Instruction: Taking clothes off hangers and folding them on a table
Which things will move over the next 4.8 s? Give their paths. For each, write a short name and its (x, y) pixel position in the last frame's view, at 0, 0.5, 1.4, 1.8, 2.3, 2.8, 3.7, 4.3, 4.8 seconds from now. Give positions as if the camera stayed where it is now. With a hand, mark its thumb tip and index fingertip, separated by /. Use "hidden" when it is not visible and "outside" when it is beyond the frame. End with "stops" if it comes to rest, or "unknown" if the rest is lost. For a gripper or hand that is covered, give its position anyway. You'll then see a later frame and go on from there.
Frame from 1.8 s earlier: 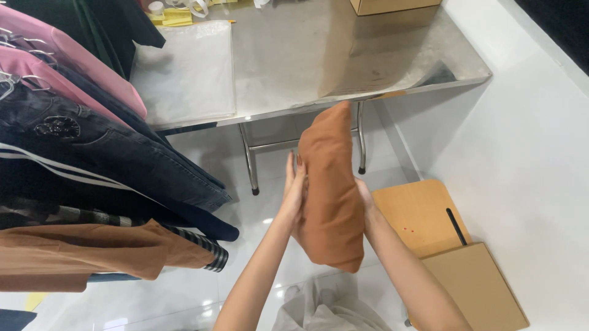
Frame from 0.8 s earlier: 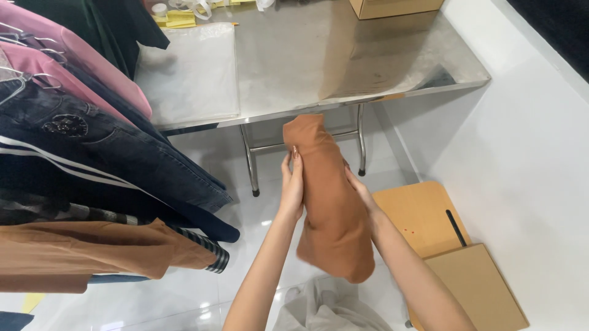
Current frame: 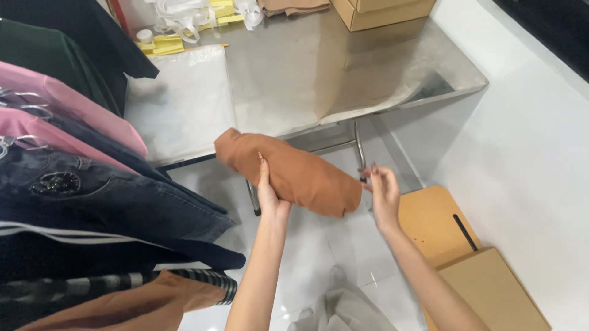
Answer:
rust-brown shirt: (290, 173) (308, 96) (297, 26) outside (290, 8) outside outside stops
left hand: (263, 152)/(272, 156) (279, 91)/(284, 112) (254, 44)/(246, 59) (251, 25)/(252, 31) (255, 31)/(253, 35) outside (270, 27)/(264, 21) (285, 28)/(282, 31) (259, 114)/(248, 119)
right hand: (374, 171)/(371, 169) (348, 126)/(373, 92) (337, 21)/(332, 29) outside (325, 6)/(324, 10) outside (329, 7)/(330, 1) (364, 23)/(358, 22) (322, 89)/(314, 92)

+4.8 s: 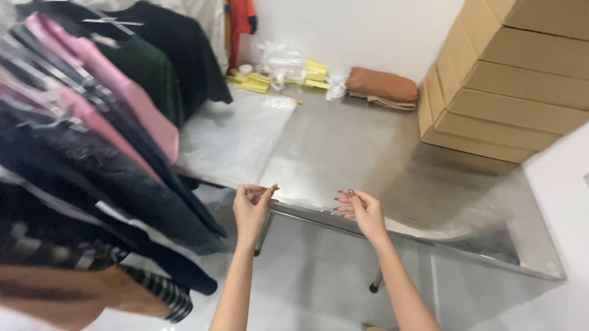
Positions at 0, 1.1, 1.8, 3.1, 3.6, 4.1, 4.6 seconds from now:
brown long-sleeved shirt: (83, 294) outside (18, 311) (160, 307) (264, 324) (328, 323) (299, 319)
left hand: (273, 190)/(263, 188) outside outside outside outside/(262, 300) (254, 322)/(275, 296) (342, 248)/(339, 256)
right hand: (351, 194)/(343, 192) outside (38, 261)/(65, 262) (201, 205)/(196, 211) (322, 223)/(320, 231) (478, 235)/(471, 241) (342, 284)/(338, 299)

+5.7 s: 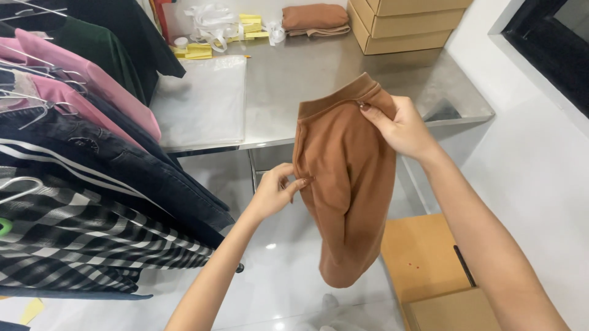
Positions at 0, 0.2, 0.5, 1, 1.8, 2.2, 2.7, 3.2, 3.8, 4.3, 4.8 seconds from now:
brown long-sleeved shirt: (348, 179) (357, 168) (355, 171) (309, 230) (355, 206) (319, 224) (332, 220) (322, 219) (329, 186) (334, 203) (308, 217)
left hand: (306, 182)/(306, 177) (291, 164)/(298, 166) (291, 158)/(288, 169) (317, 146)/(299, 91) (311, 173)/(313, 179) (313, 164)/(306, 169) (284, 190)/(307, 194) (319, 178)/(289, 167) (322, 216)/(291, 201) (325, 183)/(320, 175) (353, 224)/(334, 186)
right hand: (361, 105)/(356, 112) (384, 113)/(377, 121) (406, 123)/(393, 131) (377, 170)/(393, 127) (340, 178)/(333, 185) (334, 188)/(331, 204) (298, 183)/(323, 196) (324, 192)/(318, 183) (341, 154)/(326, 163) (340, 168)/(334, 163) (331, 171)/(336, 180)

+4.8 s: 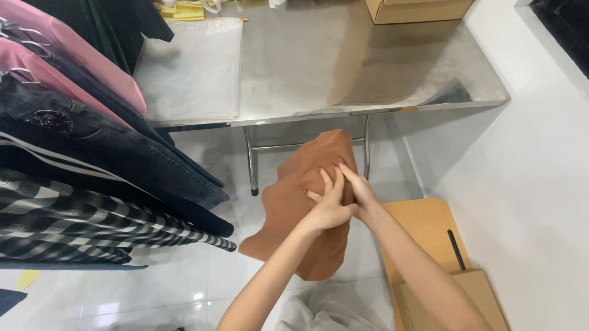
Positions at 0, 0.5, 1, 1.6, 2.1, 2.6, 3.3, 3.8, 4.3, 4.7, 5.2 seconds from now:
brown long-sleeved shirt: (308, 202) (327, 196) (295, 168) (303, 198) (298, 223) (313, 196) (326, 123) (300, 52) (305, 7) outside outside
left hand: (354, 212)/(336, 170) (318, 176)/(314, 166) (281, 154)/(258, 151) (304, 193)/(284, 148) (307, 206)/(306, 178) (329, 175)/(298, 152) (294, 108)/(306, 110) (251, 49)/(273, 54) (259, 9)/(281, 15) (270, 6)/(279, 7) (282, 6)/(284, 9)
right hand: (335, 156)/(339, 164) (336, 152)/(324, 147) (361, 193)/(347, 197) (343, 136)/(348, 104) (351, 127)/(346, 121) (327, 167)/(329, 164) (395, 114)/(382, 114) (348, 101)/(347, 98) (360, 17)/(349, 34) outside outside

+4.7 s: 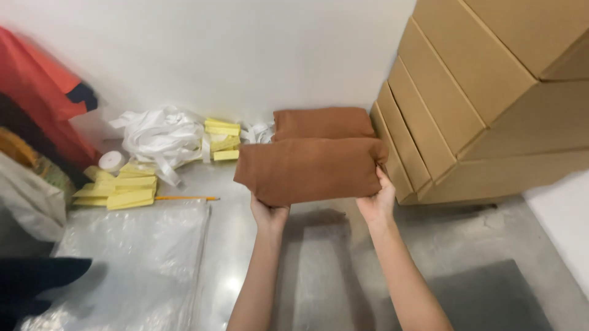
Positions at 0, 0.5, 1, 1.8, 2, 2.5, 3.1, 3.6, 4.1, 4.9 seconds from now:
brown long-sleeved shirt: (311, 170) (318, 127) (322, 117) stops
left hand: (251, 175)/(264, 171) (272, 142)/(274, 141) (309, 126)/(304, 107) (294, 187)/(293, 186) (288, 226)/(279, 227) outside outside unknown
right hand: (379, 160)/(372, 156) (364, 125)/(369, 120) (340, 118)/(339, 105) (381, 179)/(374, 170) (402, 231)/(394, 220) outside outside unknown

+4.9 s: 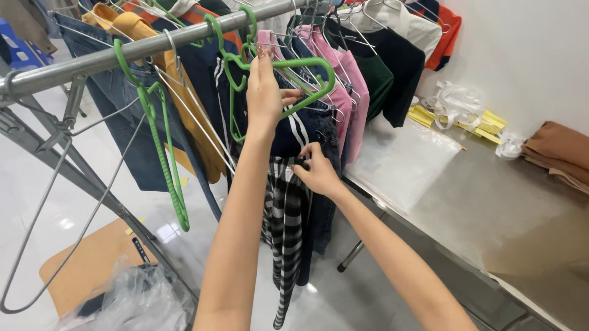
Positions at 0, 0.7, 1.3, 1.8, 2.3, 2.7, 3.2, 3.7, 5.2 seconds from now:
black-and-white plaid pants: (285, 221) (461, 265) (543, 314) outside (541, 316) (534, 296) (516, 330) (498, 302) (478, 317)
green plastic hanger: (271, 85) (325, 134) (325, 134) (325, 134) (325, 134) (325, 134) (325, 134) (325, 134) hidden
left hand: (264, 54)/(267, 47) (403, 179)/(364, 128) (493, 226)/(495, 228) (588, 298)/(563, 307) (559, 233)/(556, 250) (533, 281)/(512, 273) (540, 272)/(546, 282) (562, 245)/(519, 237) (495, 310)/(466, 263)
right hand: (294, 167)/(305, 158) (569, 190)/(558, 190) outside (584, 309)/(577, 313) outside outside (569, 320)/(557, 293) (546, 288)/(540, 286) (509, 312)/(496, 304)

